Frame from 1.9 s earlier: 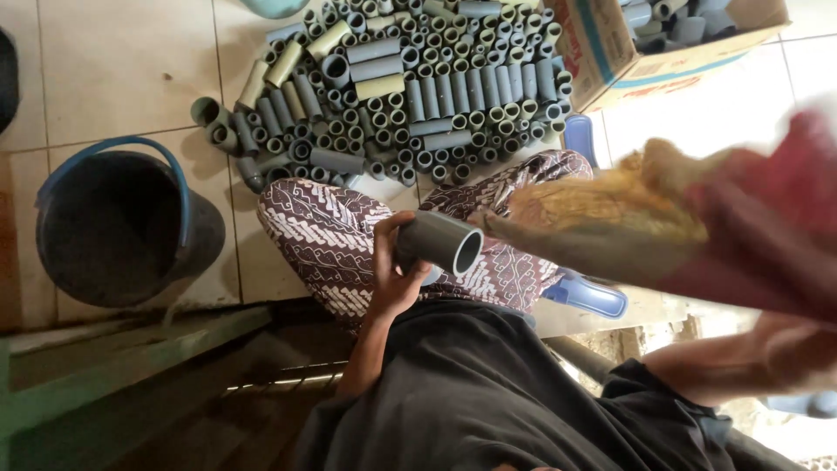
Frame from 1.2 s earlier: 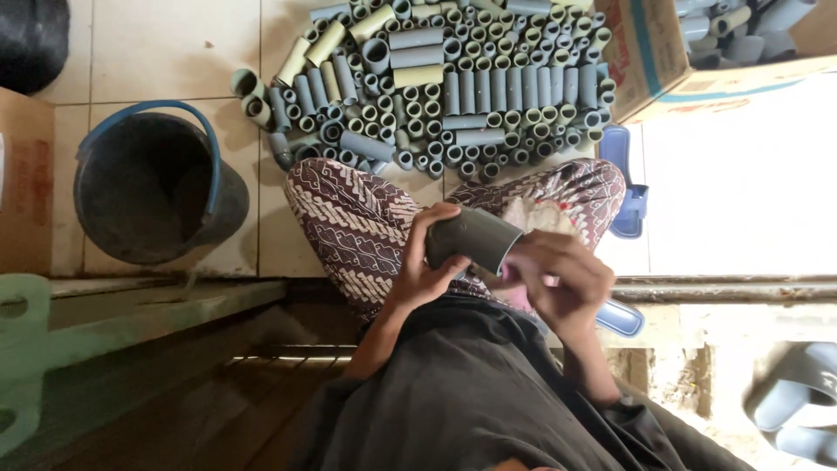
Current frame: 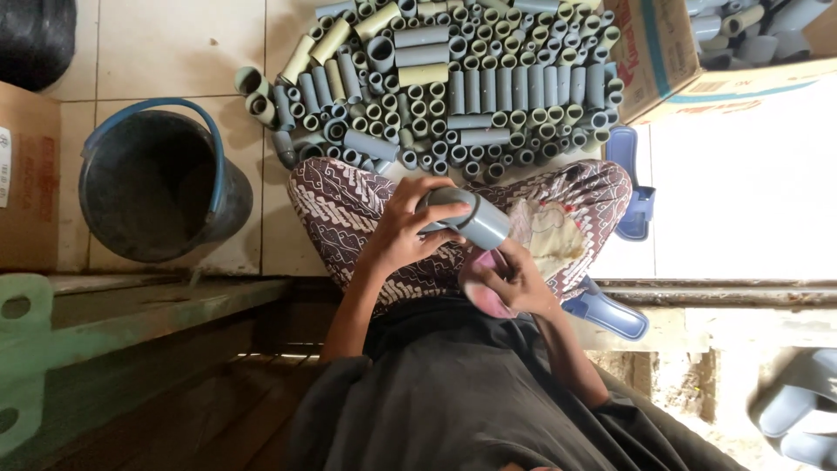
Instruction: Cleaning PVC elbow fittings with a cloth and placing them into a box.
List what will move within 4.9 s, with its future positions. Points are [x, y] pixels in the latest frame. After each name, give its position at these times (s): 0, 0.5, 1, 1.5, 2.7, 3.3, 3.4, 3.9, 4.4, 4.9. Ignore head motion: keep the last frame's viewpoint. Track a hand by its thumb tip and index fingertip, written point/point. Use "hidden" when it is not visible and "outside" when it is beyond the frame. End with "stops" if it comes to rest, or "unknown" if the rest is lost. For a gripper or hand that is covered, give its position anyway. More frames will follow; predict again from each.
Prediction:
large grey PVC elbow fitting: [466, 216] [474, 204] [461, 208] [466, 206] [463, 208] [482, 203] [482, 203] [483, 207] [476, 211] [464, 195]
pink and cream cloth: [521, 255] [524, 258] [522, 259] [520, 260] [513, 263] [510, 270] [510, 270] [510, 270] [514, 264] [510, 275]
left hand: [463, 238]/[466, 209] [464, 228]/[455, 223] [472, 231]/[467, 230] [474, 246]/[459, 219] [485, 236]/[458, 206] [486, 234]/[481, 221] [489, 229]/[485, 220] [485, 249]/[490, 230] [485, 244]/[472, 223] [472, 232]/[475, 206]
right hand: [469, 264]/[464, 239] [485, 225]/[485, 242] [463, 255]/[476, 276] [471, 260]/[466, 259] [465, 253]/[456, 248] [484, 253]/[483, 265] [478, 253]/[476, 273] [483, 263]/[491, 277] [470, 270]/[460, 272] [498, 269]/[489, 265]

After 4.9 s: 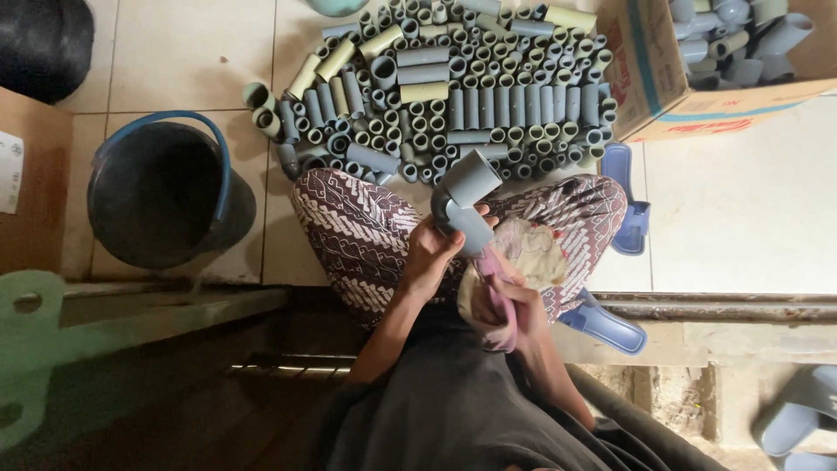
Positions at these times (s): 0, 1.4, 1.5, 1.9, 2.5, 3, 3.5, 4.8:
large grey PVC elbow fitting: [462, 200] [463, 203] [454, 202] [453, 219] [452, 211] [413, 197] [334, 105] [267, 52]
pink and cream cloth: [507, 280] [524, 257] [520, 258] [505, 285] [478, 273] [434, 276] [439, 229] [466, 209]
left hand: [469, 234]/[473, 210] [476, 249]/[455, 214] [476, 244]/[454, 210] [473, 277]/[452, 235] [469, 252]/[448, 219] [435, 237]/[410, 201] [357, 141]/[324, 111] [286, 78]/[268, 58]
right hand: [495, 274]/[486, 270] [477, 264]/[477, 230] [477, 268]/[471, 237] [516, 270]/[499, 236] [501, 239]/[499, 258] [441, 222]/[440, 238] [459, 183]/[444, 190] [493, 168]/[486, 188]

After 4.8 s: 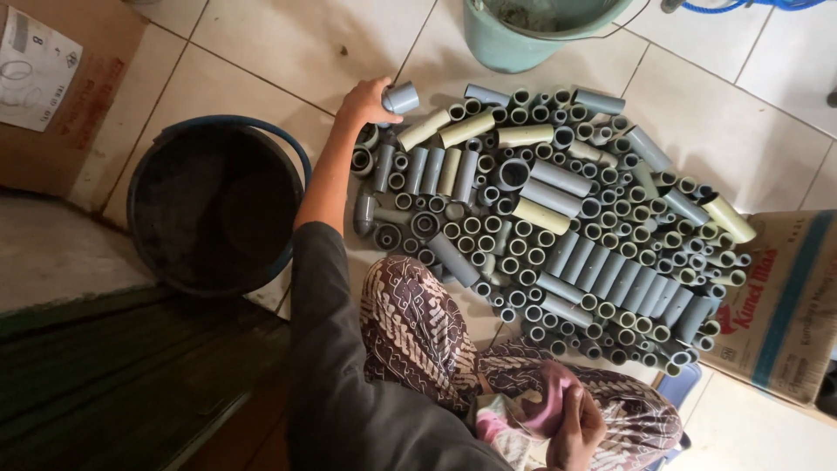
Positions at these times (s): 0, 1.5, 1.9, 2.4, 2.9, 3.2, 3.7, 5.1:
large grey PVC elbow fitting: [396, 99] [387, 117] stops
small grey PVC elbow fitting: hidden hidden hidden hidden [822, 341] [807, 332] outside outside
pink and cream cloth: [526, 412] [528, 417] [564, 434] [577, 444] [589, 452] [599, 451] [591, 454] outside
left hand: [399, 125]/[390, 89] [401, 103]/[390, 100] [424, 73]/[419, 68] [692, 239]/[727, 241] [812, 358]/[831, 337] [789, 342]/[814, 323] outside outside/[599, 459]
right hand: [575, 392]/[556, 402] [575, 391]/[555, 401] [635, 412]/[610, 406] [669, 436]/[653, 428] [655, 419]/[653, 412] [664, 421]/[657, 413] [676, 433]/[659, 443] outside

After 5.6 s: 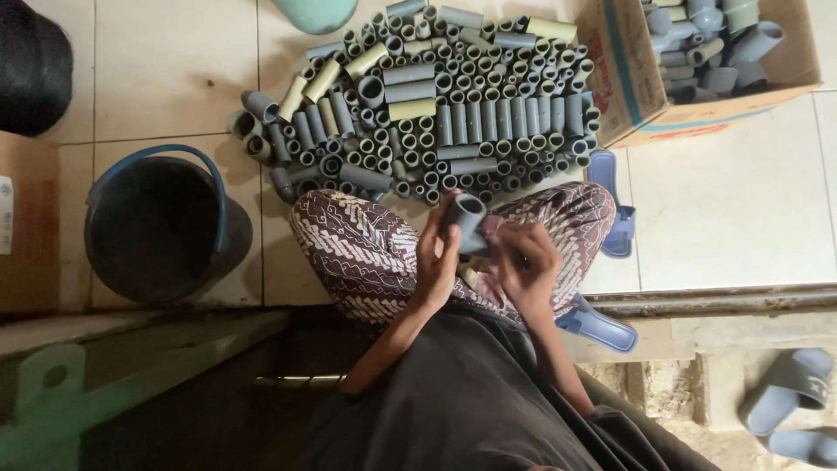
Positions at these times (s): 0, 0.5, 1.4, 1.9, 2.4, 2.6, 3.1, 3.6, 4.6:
small grey PVC elbow fitting: [464, 222] [480, 236] [457, 232] [469, 233] [470, 220] [479, 220] [479, 214] [454, 200] [456, 215]
left hand: [460, 228]/[458, 194] [474, 248]/[470, 194] [469, 249]/[468, 209] [475, 253]/[472, 209] [457, 234]/[460, 199] [470, 244]/[462, 208] [471, 242]/[464, 211] [456, 222]/[441, 195] [448, 228]/[449, 200]
right hand: [493, 239]/[489, 237] [497, 245]/[481, 237] [483, 229]/[489, 229] [496, 216]/[500, 214] [482, 218]/[487, 214] [483, 217]/[487, 214] [492, 224]/[485, 225] [475, 226]/[473, 227] [480, 231]/[484, 221]

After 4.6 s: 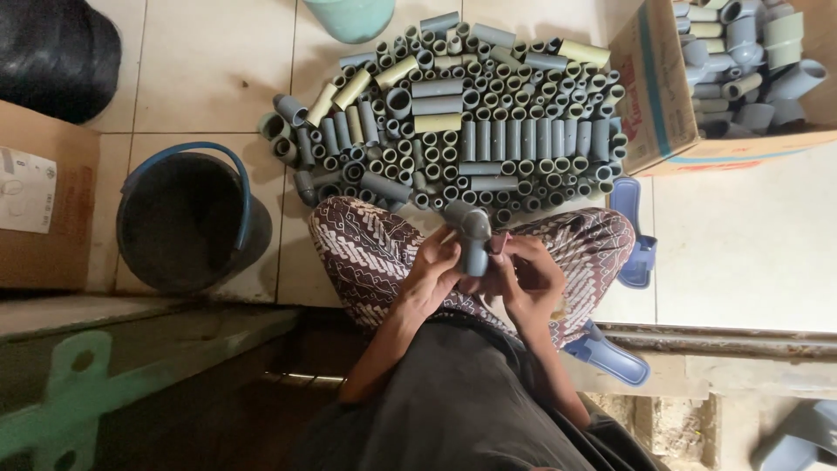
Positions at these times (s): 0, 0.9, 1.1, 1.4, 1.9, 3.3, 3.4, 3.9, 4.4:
small grey PVC elbow fitting: [472, 233] [459, 219] [474, 233] [475, 243] [477, 258] [481, 231] [492, 227] [460, 231] [462, 245]
pink and cream cloth: [494, 275] [484, 273] [489, 275] [496, 283] [498, 287] [486, 277] [490, 281] [484, 274] [478, 295]
left hand: [463, 245]/[466, 217] [470, 237]/[424, 202] [487, 257]/[436, 207] [483, 265]/[463, 222] [485, 261]/[485, 238] [471, 244]/[487, 231] [487, 260]/[453, 206] [487, 238]/[468, 224] [483, 268]/[466, 234]
right hand: [494, 252]/[499, 243] [483, 250]/[483, 251] [503, 234]/[503, 234] [508, 227]/[506, 224] [504, 238]/[503, 240] [480, 252]/[492, 239] [497, 245]/[508, 236] [493, 250]/[509, 251] [488, 266]/[509, 240]

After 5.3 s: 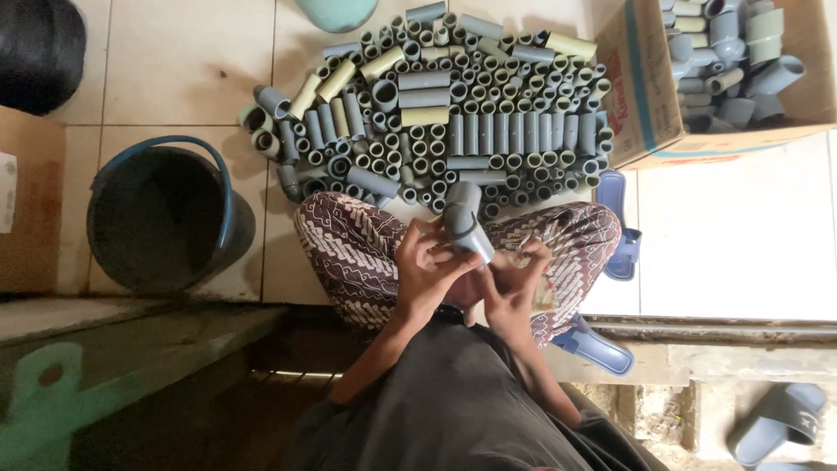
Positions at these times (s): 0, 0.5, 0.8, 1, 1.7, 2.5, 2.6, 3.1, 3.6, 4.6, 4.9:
small grey PVC elbow fitting: [464, 224] [471, 221] [480, 245] [483, 266] [460, 223] [485, 235] [478, 229] [462, 220] [463, 220] [481, 221] [473, 224]
pink and cream cloth: [471, 290] [481, 289] [476, 296] [480, 306] [480, 282] [484, 287] [482, 286] [472, 279] [473, 276] [483, 294] [489, 280]
left hand: [480, 258]/[443, 233] [481, 259]/[457, 221] [480, 270]/[466, 224] [477, 274]/[474, 230] [466, 251]/[446, 217] [473, 257]/[460, 213] [467, 251]/[454, 210] [461, 243]/[441, 205] [467, 249]/[434, 202] [492, 264]/[494, 247] [466, 259]/[462, 211]
right hand: [476, 263]/[521, 246] [480, 257]/[518, 246] [485, 269]/[509, 242] [494, 282]/[506, 247] [485, 264]/[495, 250] [495, 261]/[500, 253] [491, 264]/[495, 256] [475, 263]/[477, 257] [483, 253]/[488, 245] [494, 259]/[489, 257] [518, 250]/[516, 241]

